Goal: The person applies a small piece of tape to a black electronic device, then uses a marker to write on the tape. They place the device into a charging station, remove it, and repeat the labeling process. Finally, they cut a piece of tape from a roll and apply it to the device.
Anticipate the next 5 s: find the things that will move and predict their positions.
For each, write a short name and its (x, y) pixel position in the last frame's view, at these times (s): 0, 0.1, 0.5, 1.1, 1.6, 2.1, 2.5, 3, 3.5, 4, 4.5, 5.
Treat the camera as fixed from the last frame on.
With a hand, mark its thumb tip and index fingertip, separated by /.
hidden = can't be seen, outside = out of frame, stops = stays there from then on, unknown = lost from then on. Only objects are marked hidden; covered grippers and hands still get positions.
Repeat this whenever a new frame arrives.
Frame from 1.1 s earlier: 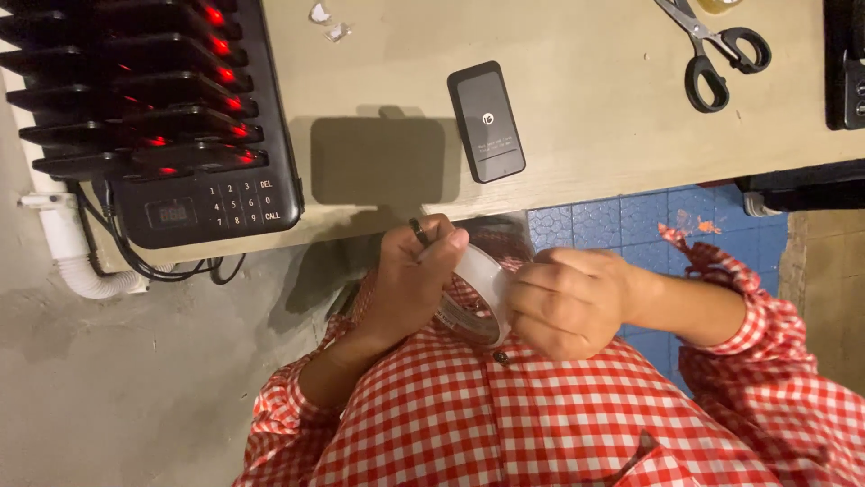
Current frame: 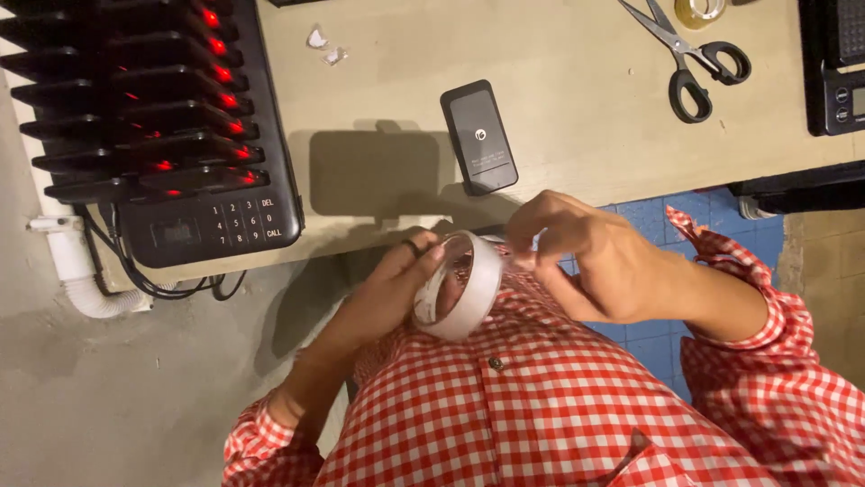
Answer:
white tape roll: (458, 285) (460, 277) (488, 295) (470, 309) (455, 297) (432, 302) (438, 290) (457, 307) (475, 300) (482, 293) (481, 278) (518, 295)
black-handled scissors: (687, 54) (687, 54) (687, 54) (687, 54) (687, 54) (713, 100) (573, 258) (549, 272) (544, 267) (553, 264) (611, 204) (677, 109)
left hand: (437, 250)/(444, 236) (435, 252)/(455, 225) (512, 328)/(522, 255) (492, 299)/(494, 275) (475, 293)/(485, 253) (448, 286)/(459, 247) (451, 264)/(456, 231) (498, 323)/(482, 245) (507, 328)/(498, 241) (510, 323)/(501, 238) (501, 308)/(504, 234) (510, 309)/(515, 203)
right hand: (537, 256)/(536, 261) (529, 264)/(534, 258) (532, 289)/(550, 251) (515, 260)/(533, 222) (678, 86)/(696, 69) (722, 128)/(740, 103) (598, 288)/(607, 275) (590, 297)/(575, 264) (585, 294)/(581, 269) (587, 290)/(610, 270) (638, 268)/(645, 209) (716, 116)/(719, 120)

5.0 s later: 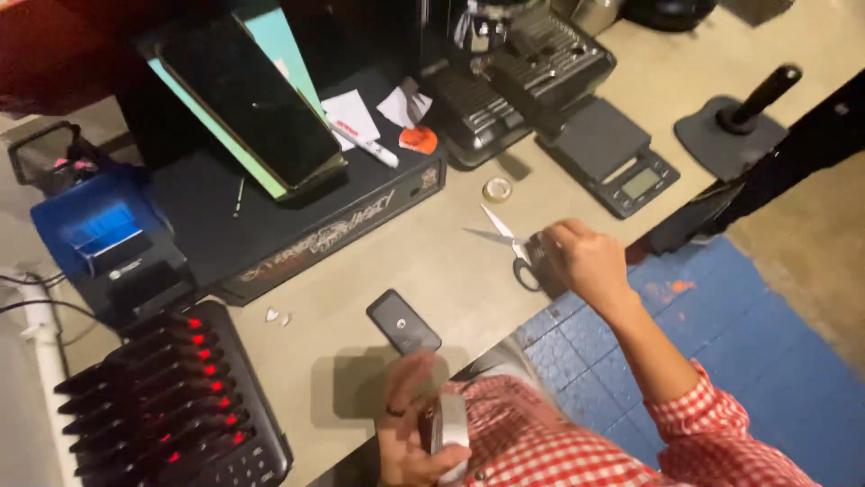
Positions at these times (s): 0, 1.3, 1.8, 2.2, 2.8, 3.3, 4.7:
white tape roll: (446, 433) (424, 476) (411, 465) (365, 392) (328, 381) (303, 374) (303, 374)
small clear piece of tape: hidden (428, 389) (443, 341) (418, 293) (401, 315) (394, 323) (393, 327)
left hand: (464, 448)/(429, 363) outside/(430, 398) outside/(436, 426) (408, 376)/(369, 376) (345, 326)/(339, 324) (393, 348)/(384, 337) (393, 337)/(391, 328)
right hand: (547, 239)/(552, 240) (433, 390)/(436, 394) (448, 329)/(451, 337) (426, 294)/(428, 292) (406, 323)/(405, 311) (401, 328)/(401, 318) (402, 327)/(406, 288)

